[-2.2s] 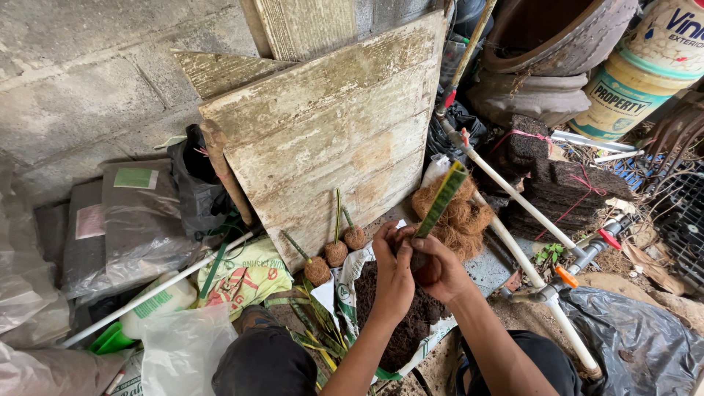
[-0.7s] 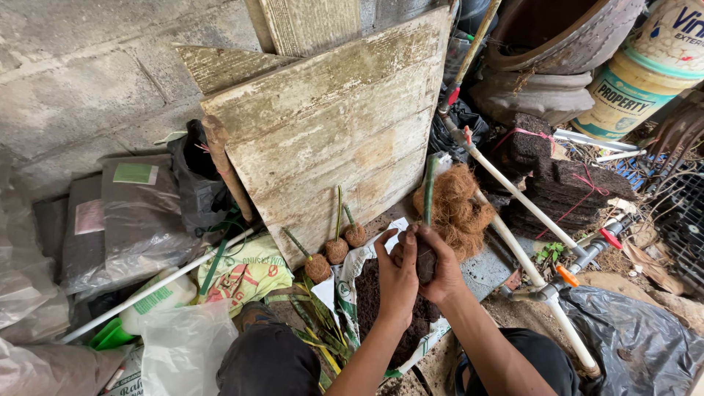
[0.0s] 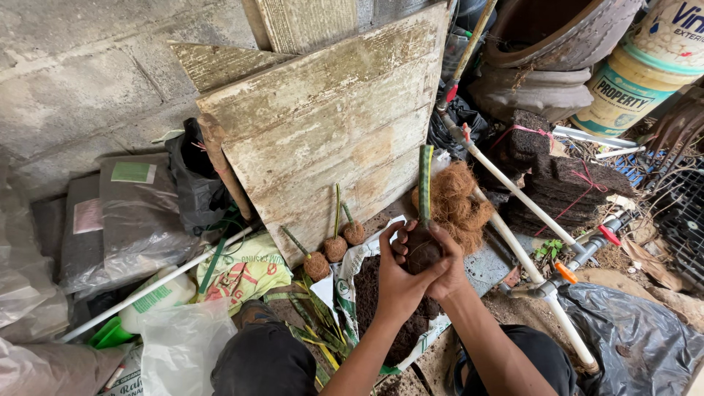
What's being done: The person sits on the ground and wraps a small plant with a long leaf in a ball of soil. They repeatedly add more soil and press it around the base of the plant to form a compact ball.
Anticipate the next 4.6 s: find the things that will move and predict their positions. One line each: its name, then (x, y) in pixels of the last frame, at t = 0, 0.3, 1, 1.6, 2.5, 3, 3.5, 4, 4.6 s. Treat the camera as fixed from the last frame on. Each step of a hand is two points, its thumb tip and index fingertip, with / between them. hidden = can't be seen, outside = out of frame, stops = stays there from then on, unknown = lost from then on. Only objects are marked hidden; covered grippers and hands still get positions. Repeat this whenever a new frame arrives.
snake plant leaf with soil ball: (422, 250) (430, 253) (426, 253) (419, 255) (421, 250) (412, 251) (403, 248) stops
left hand: (452, 266)/(411, 224) (451, 269)/(418, 228) (448, 272)/(419, 229) (444, 278)/(418, 234) (414, 241)/(401, 229) (408, 243)/(397, 234) (406, 244)/(391, 232) (383, 241)/(387, 235) (394, 239)/(381, 227)
right hand: (433, 226)/(414, 229) (426, 232)/(422, 237) (422, 240)/(416, 236) (430, 245)/(415, 234) (430, 232)/(405, 222) (423, 230)/(403, 231) (417, 232)/(398, 229) (415, 239)/(397, 227) (426, 235)/(398, 227)

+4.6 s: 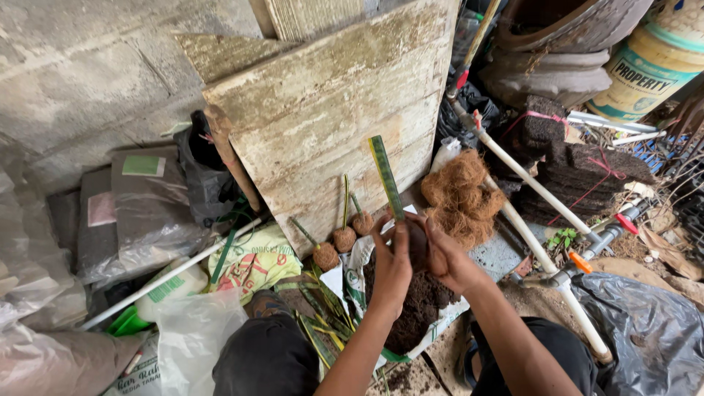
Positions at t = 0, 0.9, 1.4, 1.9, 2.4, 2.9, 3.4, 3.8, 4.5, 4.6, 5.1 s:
snake plant leaf with soil ball: (410, 238) (374, 245) (363, 235) (371, 234) (388, 237) (377, 254) (360, 269) (376, 278) (431, 284) (431, 283) (428, 277)
clump of dark soil: hidden hidden hidden hidden (435, 282) (427, 268) (423, 279) (434, 271) hidden hidden hidden
left hand: (400, 229)/(387, 217) (385, 239)/(381, 233) (369, 231)/(368, 225) (378, 231)/(377, 222) (398, 230)/(396, 224) (393, 252)/(385, 238) (378, 267)/(359, 251) (400, 284)/(376, 265) (429, 285)/(422, 283) (425, 281)/(404, 277) (440, 286)/(408, 268)
right hand: (432, 224)/(403, 217) (396, 304)/(399, 299) (367, 317)/(370, 311) (378, 299)/(382, 295) (427, 270)/(423, 264) (427, 273)/(426, 263) (423, 265)/(414, 260) (439, 269)/(439, 261) (474, 242)/(428, 243) (477, 239)/(426, 244) (441, 249)/(428, 249)

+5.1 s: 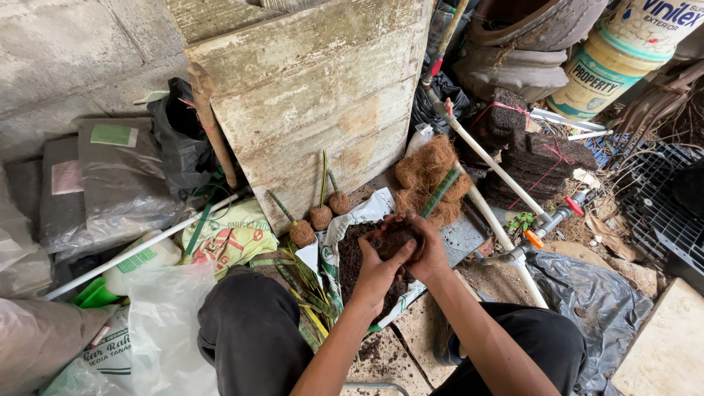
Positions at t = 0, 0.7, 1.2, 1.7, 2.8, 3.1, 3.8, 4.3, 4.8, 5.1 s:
snake plant leaf with soil ball: (400, 239) (399, 239) (394, 231) (392, 235) (390, 240) (392, 242) (386, 233) (391, 237) (386, 233) (379, 236)
left hand: (411, 243)/(382, 233) (417, 240)/(391, 215) (378, 228)/(388, 220) (369, 224)/(389, 226) (356, 230)/(376, 225) (367, 231)/(376, 228) (383, 233)/(378, 222) (379, 237)/(382, 221) (376, 243)/(378, 222) (357, 234)/(379, 225)
right hand: (412, 213)/(400, 215) (407, 218)/(401, 217) (395, 222)/(387, 214) (397, 227)/(385, 211) (382, 236)/(379, 221) (385, 226)/(382, 220) (398, 210)/(374, 206) (402, 223)/(374, 210) (398, 219)/(379, 216) (392, 220)/(377, 210)

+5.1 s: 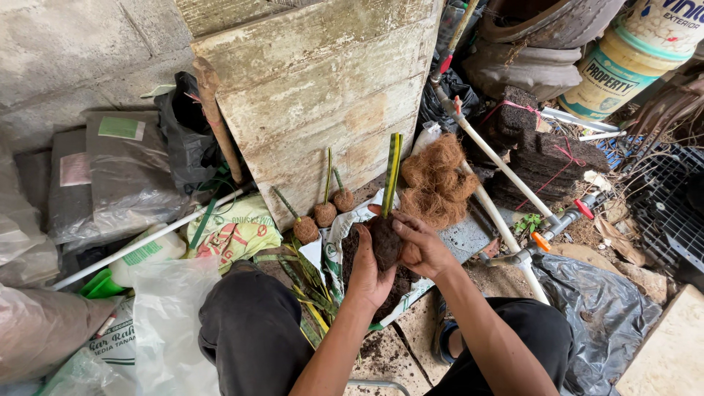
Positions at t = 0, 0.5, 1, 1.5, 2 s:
left hand: (361, 234)/(384, 225) (387, 235)/(378, 226) (399, 235)/(382, 215) (385, 235)/(377, 219) (371, 218)/(380, 226)
right hand: (397, 221)/(382, 211) (387, 226)/(386, 221) (417, 205)/(386, 209) (407, 208)/(385, 215) (407, 219)/(383, 214)

